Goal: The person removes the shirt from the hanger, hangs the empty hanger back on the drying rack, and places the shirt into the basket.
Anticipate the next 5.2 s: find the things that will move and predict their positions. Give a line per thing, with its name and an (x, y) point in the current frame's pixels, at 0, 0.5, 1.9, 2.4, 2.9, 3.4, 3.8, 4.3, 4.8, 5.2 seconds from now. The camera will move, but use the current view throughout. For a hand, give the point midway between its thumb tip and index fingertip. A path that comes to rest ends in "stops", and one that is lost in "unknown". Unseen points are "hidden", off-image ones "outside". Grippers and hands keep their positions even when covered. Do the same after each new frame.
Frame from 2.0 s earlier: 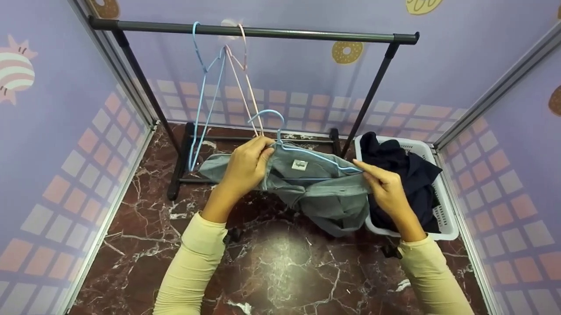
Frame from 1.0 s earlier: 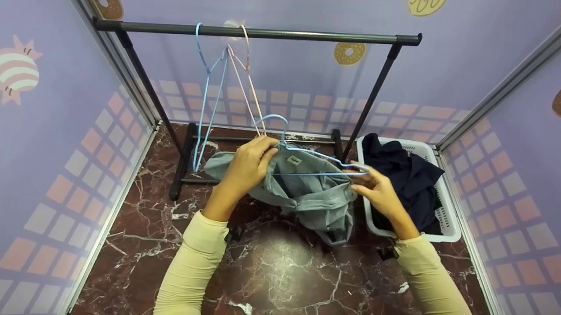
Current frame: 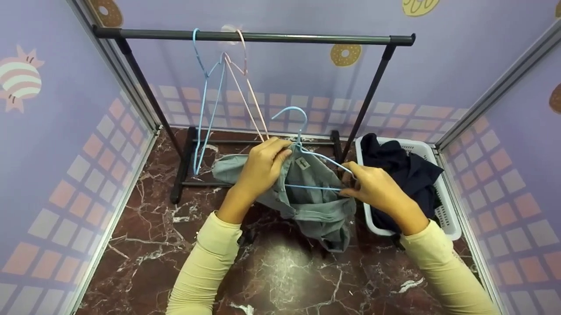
grey-green shirt: (298, 198) (299, 199) (293, 208) (290, 203) (293, 201) (296, 203) (301, 213) stops
light blue hanger: (298, 165) (304, 166) (395, 150) (387, 128) (365, 132) (355, 123) (337, 105) (302, 93) (281, 96) (276, 99)
left hand: (290, 145) (291, 146) (283, 163) (337, 178) (351, 203) (347, 199) (326, 182) (313, 182) (297, 189) (287, 184)
right hand: (339, 181) (347, 184) (432, 191) (415, 174) (394, 170) (384, 163) (369, 147) (338, 129) (317, 127) (308, 136)

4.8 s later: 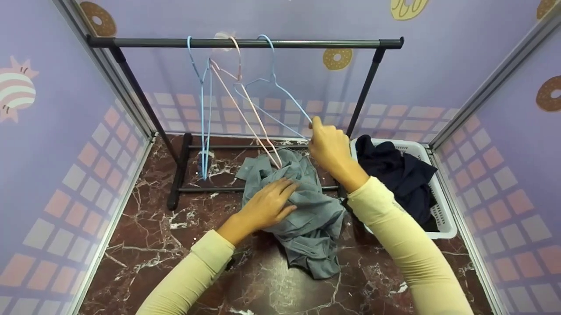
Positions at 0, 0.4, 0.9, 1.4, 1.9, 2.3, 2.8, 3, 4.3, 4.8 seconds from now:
grey-green shirt: (300, 214) (300, 214) (300, 214) (300, 214) (300, 214) (292, 214) (291, 215) (291, 215) (290, 207) (293, 208)
light blue hanger: (275, 101) (270, 104) (266, 107) stops
left hand: (294, 191) (284, 187) (272, 179) (270, 176) (281, 182) (278, 184) (277, 186) (276, 188) (251, 174) (266, 163)
right hand: (312, 130) (303, 138) (307, 161) (314, 179) (307, 191) (303, 197) (301, 209) (299, 216) (330, 196) (327, 196)

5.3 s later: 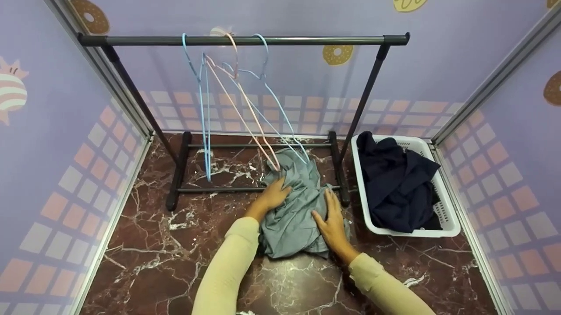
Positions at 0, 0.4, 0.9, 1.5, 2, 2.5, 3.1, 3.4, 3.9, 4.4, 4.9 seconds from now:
grey-green shirt: (296, 210) (298, 210) (302, 211) (320, 201) (364, 186) (399, 167) (394, 185) (398, 185) (399, 183) (400, 177) (402, 175)
left hand: (286, 176) (286, 182) (292, 184) (311, 176) (353, 164) (385, 155) (373, 171) (360, 170) (318, 170) (284, 182) (274, 185)
right hand: (317, 196) (315, 193) (317, 184) (330, 172) (375, 153) (408, 136) (400, 151) (389, 170) (377, 202) (367, 198) (366, 199)

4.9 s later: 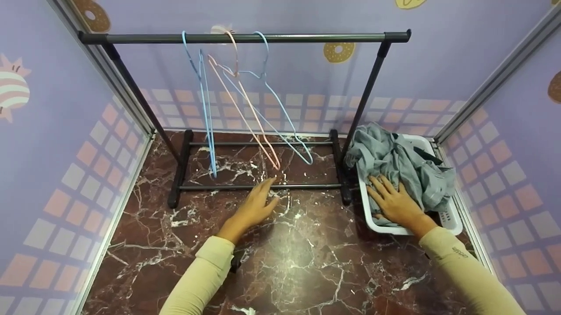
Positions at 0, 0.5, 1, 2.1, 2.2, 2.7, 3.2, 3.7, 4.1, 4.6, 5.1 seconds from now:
grey-green shirt: (403, 173) (397, 178) (396, 178) (391, 178) (391, 178) (398, 178) (397, 176) (397, 182) (394, 179) (400, 182) (403, 183)
left hand: (274, 183) (265, 181) (257, 179) (262, 185) (263, 185) (266, 187) (265, 189) (268, 190) (266, 189) stops
right hand: (367, 198) (396, 172) (411, 156) (397, 155) (392, 150) (353, 145) (394, 149) (394, 169) (380, 145) (362, 157) (363, 162)

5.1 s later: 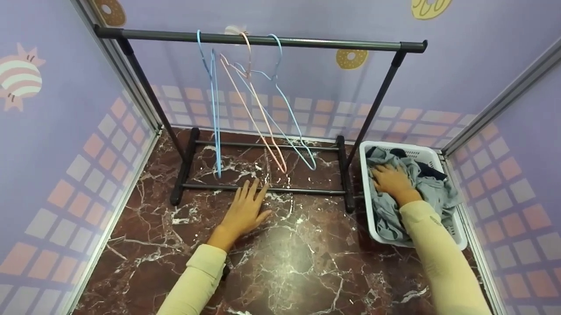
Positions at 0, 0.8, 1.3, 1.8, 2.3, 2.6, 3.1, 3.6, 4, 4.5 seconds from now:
grey-green shirt: (408, 194) (408, 193) (409, 193) (401, 194) (400, 194) (396, 194) (395, 195) (399, 194) (407, 191) (409, 186)
right hand: (368, 171) (364, 160) (365, 162) (412, 155) (419, 163) (399, 171) (398, 177) (399, 167) (369, 202) (368, 200)

